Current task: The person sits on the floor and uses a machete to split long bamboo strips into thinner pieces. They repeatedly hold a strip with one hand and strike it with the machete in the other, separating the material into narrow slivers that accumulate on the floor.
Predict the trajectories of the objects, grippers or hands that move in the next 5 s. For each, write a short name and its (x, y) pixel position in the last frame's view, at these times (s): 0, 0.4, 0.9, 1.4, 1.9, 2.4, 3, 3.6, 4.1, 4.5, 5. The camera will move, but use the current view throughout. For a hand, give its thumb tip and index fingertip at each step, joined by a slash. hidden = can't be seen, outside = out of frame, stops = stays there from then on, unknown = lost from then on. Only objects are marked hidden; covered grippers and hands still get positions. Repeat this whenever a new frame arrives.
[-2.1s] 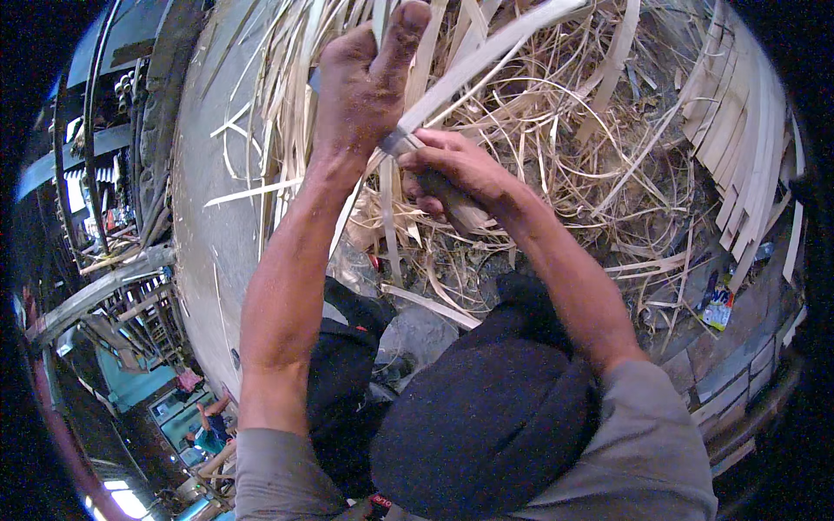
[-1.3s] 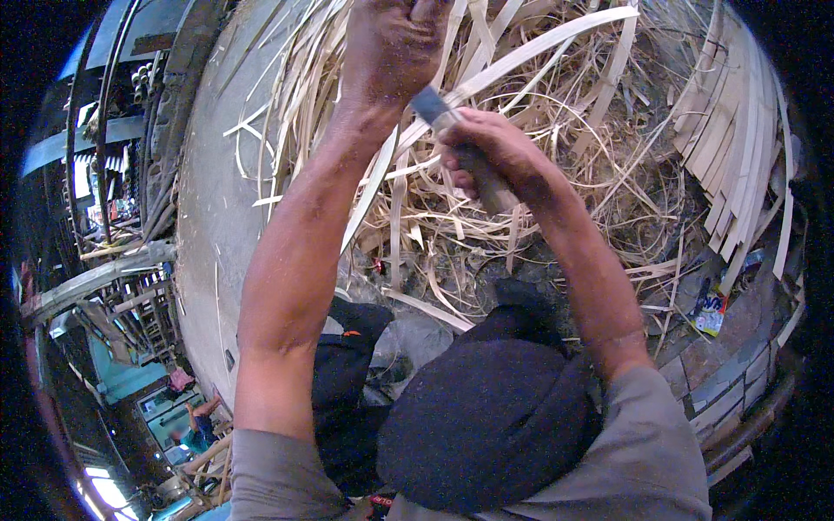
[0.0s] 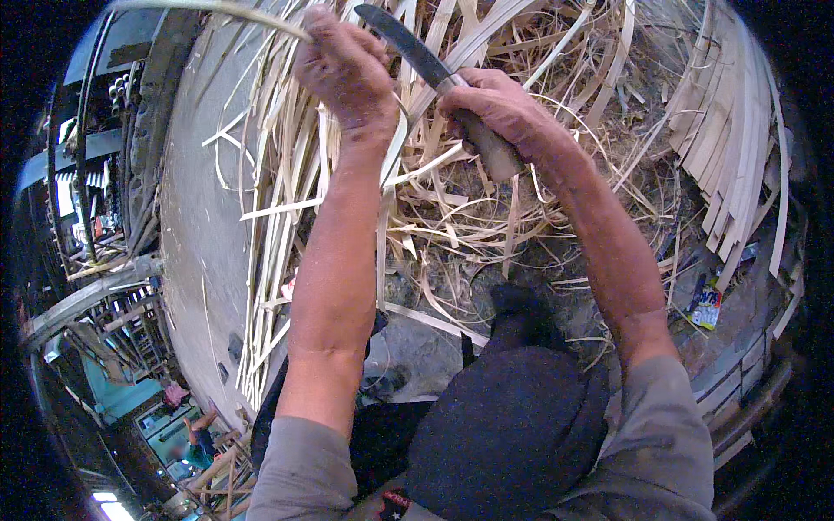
machete with wooden handle: (443, 81) (424, 110) (385, 104) (409, 190) (431, 177) (416, 199) (429, 184) (424, 195) (426, 199) (651, 76) (413, 206)
long greenish bamboo strip: (289, 29) (259, 37) (474, 29) (399, 4) outside outside (407, 119) (394, 128) (386, 136) outside (411, 52)
thin pale bamboo sliver: (489, 29) (535, 68) (539, 80) (540, 92) (546, 94) (553, 87) (549, 91) (541, 94) (544, 87) (536, 106) (536, 101)
left hand: (320, 12)/(373, 53) (299, 4)/(343, 45) (492, 47)/(451, 62) outside/(412, 35) outside/(402, 24) outside/(405, 13) outside/(398, 13) outside/(373, 3) outside/(362, 9) outside/(381, 22) (439, 63)/(428, 90)
right hand: (445, 100)/(447, 108) (427, 130)/(426, 131) (422, 153)/(417, 158) (408, 209)/(398, 187) (431, 199)/(432, 215) (422, 231)/(425, 240) (429, 213)/(436, 226) (425, 217)/(425, 232) (424, 218)/(428, 227) (503, 150)/(496, 150) (417, 231)/(430, 233)

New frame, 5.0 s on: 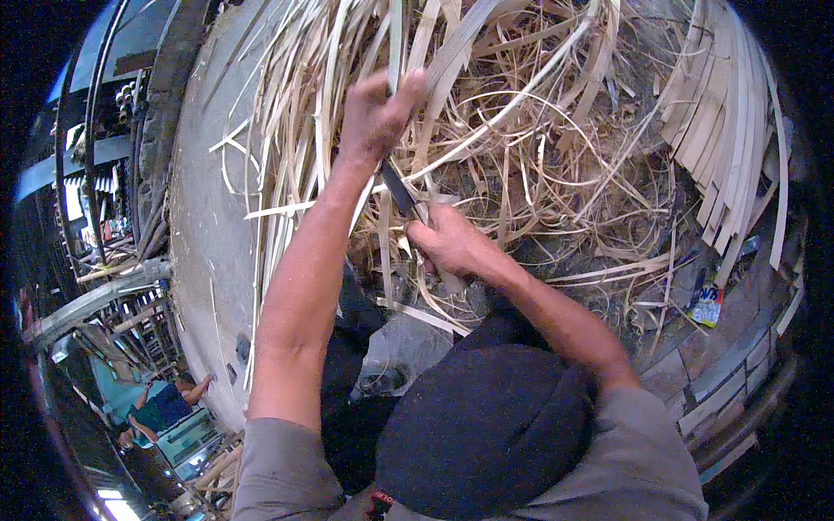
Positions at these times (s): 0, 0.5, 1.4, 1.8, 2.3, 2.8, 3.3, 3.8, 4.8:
machete with wooden handle: (407, 206) (406, 158) (449, 121) (452, 127) (453, 112) (434, 118) (401, 143) (430, 116) (422, 111)
long greenish bamboo strip: (395, 59) (371, 58) (466, 15) (479, 19) (426, 1) (433, 24) (367, 7) (323, 43) (324, 31)
thin pale bamboo sliver: (519, 99) (519, 93) (545, 79) (553, 85) (552, 77) (543, 77) (538, 88) (476, 74) (473, 53)
left hand: (421, 67)/(414, 94) (400, 59)/(404, 89) (500, 34)/(447, 60) (481, 53)/(441, 81) outside/(450, 22) (465, 63)/(420, 75) outside/(383, 14) (364, 49)/(363, 83) (380, 13)/(364, 61)
right hand: (409, 230)/(424, 232) (389, 176)/(383, 164) (431, 135)/(424, 127) (447, 136)/(431, 130) (432, 134)/(422, 125) (430, 136)/(421, 138) (386, 163)/(389, 160) (432, 124)/(421, 131) (420, 135)/(412, 133)

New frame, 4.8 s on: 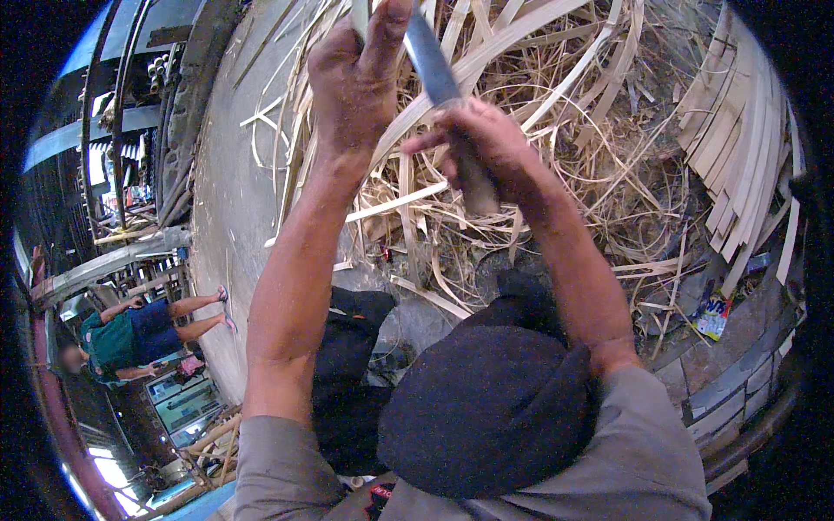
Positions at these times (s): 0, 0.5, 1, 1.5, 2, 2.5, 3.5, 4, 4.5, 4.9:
machete with wooden handle: (446, 96) (407, 168) (672, 39) (405, 192) (420, 164) (667, 97) (408, 146) (412, 116) (365, 129) (419, 92)
long greenish bamboo strip: (361, 18) (356, 169) outside outside (369, 133) (366, 129) (397, 22) (394, 7) (321, 212) outside
thin pale bamboo sliver: (495, 47) (557, 99) (532, 123) (564, 100) (562, 92) (449, 173) (555, 95) (553, 103) (544, 89) (588, 89)
left hand: (409, 6)/(395, 47) outside outside outside outside outside (441, 55)/(409, 63) (412, 41)/(408, 17) outside outside/(398, 5)
right hand: (443, 118)/(436, 117) (407, 193)/(418, 193) (498, 76)/(481, 97) (400, 213)/(401, 222) (427, 182)/(426, 212) (446, 169)/(442, 190) (390, 162)/(397, 140) (403, 127)/(403, 138) (361, 144)/(367, 145) (397, 72)/(398, 97)

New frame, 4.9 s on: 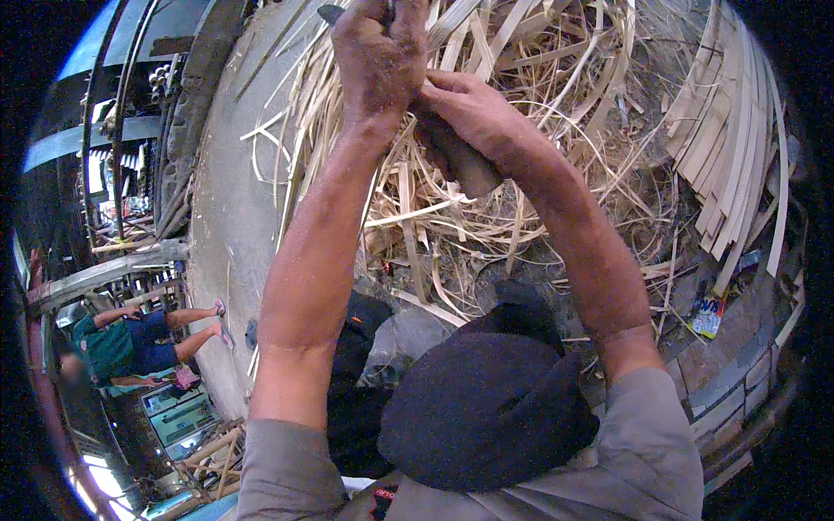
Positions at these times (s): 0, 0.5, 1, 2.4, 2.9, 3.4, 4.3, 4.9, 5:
machete with wooden handle: (425, 109) (425, 92) (434, 103) (388, 195) (470, 78) (373, 215) (355, 156) (355, 200) (364, 190)
long greenish bamboo strip: (390, 10) (354, 183) (417, 11) (332, 44) (270, 65) (290, 63) (276, 116) (276, 89) (316, 89)
thin pale bamboo sliver: (580, 104) (549, 88) (588, 105) (534, 112) (419, 195) (497, 128) (506, 132) (504, 131) (515, 133)
left hand: outside/(406, 27) outside/(340, 2) outside/(436, 13) (343, 27)/(346, 67) (289, 47)/(321, 84) (302, 43)/(320, 87) (299, 111)/(317, 143) (292, 75)/(304, 113) (334, 80)/(334, 113)
right hand: (405, 90)/(405, 114) (426, 117)/(429, 129) (419, 89)/(417, 107) (385, 213)/(400, 204) (425, 106)/(419, 132) (372, 229)/(379, 246) (356, 173)/(354, 170) (358, 220)/(367, 205) (367, 210)/(379, 198)

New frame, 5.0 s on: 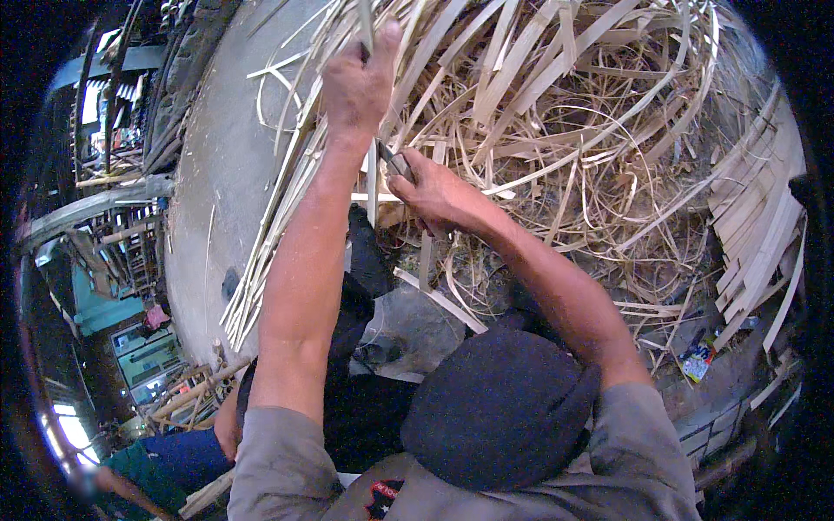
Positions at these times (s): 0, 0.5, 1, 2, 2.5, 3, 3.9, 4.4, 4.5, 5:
machete with wooden handle: (394, 160) (406, 179) (392, 194) (404, 202) (438, 172) (439, 181) (427, 195) (429, 206) (430, 202) (436, 234)
long greenish bamboo strip: (366, 33) (364, 57) (323, 72) (323, 24) (417, 58) (405, 62) (393, 60) (403, 59) (410, 59) (463, 51)
thin pale bamboo sliver: (586, 146) (590, 159) (576, 153) (606, 160) (608, 146) (596, 145) (590, 141) (561, 126) (562, 112) (684, 125)
left hand: (395, 26)/(379, 64) (386, 55)/(385, 91) (348, 58)/(350, 102) outside/(373, 29) (460, 63)/(427, 86) (427, 65)/(418, 101) (425, 72)/(429, 91) (433, 74)/(437, 90) (431, 72)/(436, 91) (456, 82)/(447, 92)
right hand: (395, 184)/(407, 171) (402, 200)/(414, 190) (394, 219)/(406, 204) (412, 220)/(427, 208) (438, 197)/(450, 190) (441, 207)/(455, 200) (439, 217)/(450, 204) (440, 221)/(446, 213) (444, 214)/(450, 207) (448, 260)/(455, 246)

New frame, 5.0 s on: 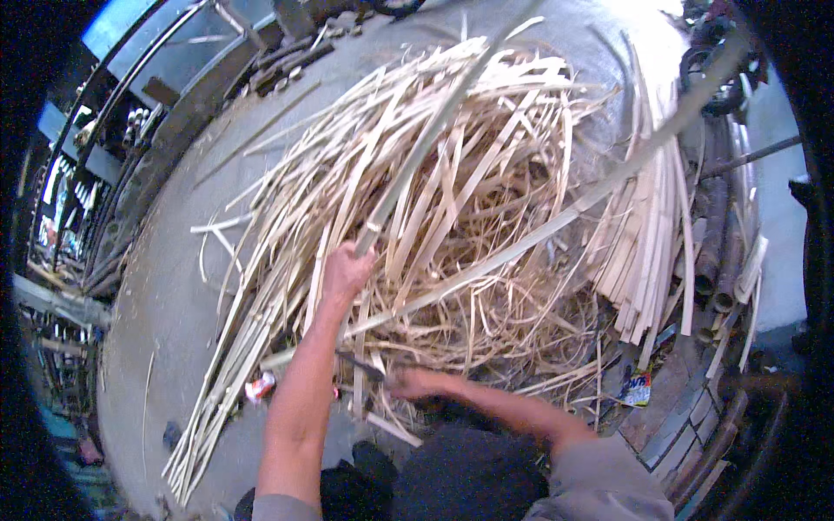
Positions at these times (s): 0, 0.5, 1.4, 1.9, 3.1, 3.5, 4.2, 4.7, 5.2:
machete with wooden handle: (373, 373) (379, 409) stops
long greenish bamboo strip: (375, 224) (418, 251) (288, 164) (292, 192) (306, 211) (306, 220) (182, 216) (148, 308) (329, 353)
thin pale bamboo sliver: (547, 229) (511, 254) (637, 240) (606, 246) (521, 307) (492, 376) (398, 261) (339, 37) hidden
left hand: (372, 250)/(365, 259) (406, 274)/(395, 277) (290, 206)/(287, 223) (289, 230)/(286, 249) (292, 252)/(286, 270) (291, 259)/(287, 260) (187, 242)/(187, 250) (151, 367)/(148, 386) (255, 486)/(240, 479)
right hand: (385, 397)/(389, 387) (371, 342)/(368, 336) (649, 248)/(634, 254) (605, 210)/(603, 221) (540, 316)/(561, 305) (500, 384)/(524, 385) (440, 262)/(470, 245) (389, 6)/outside (380, 233)/(356, 248)

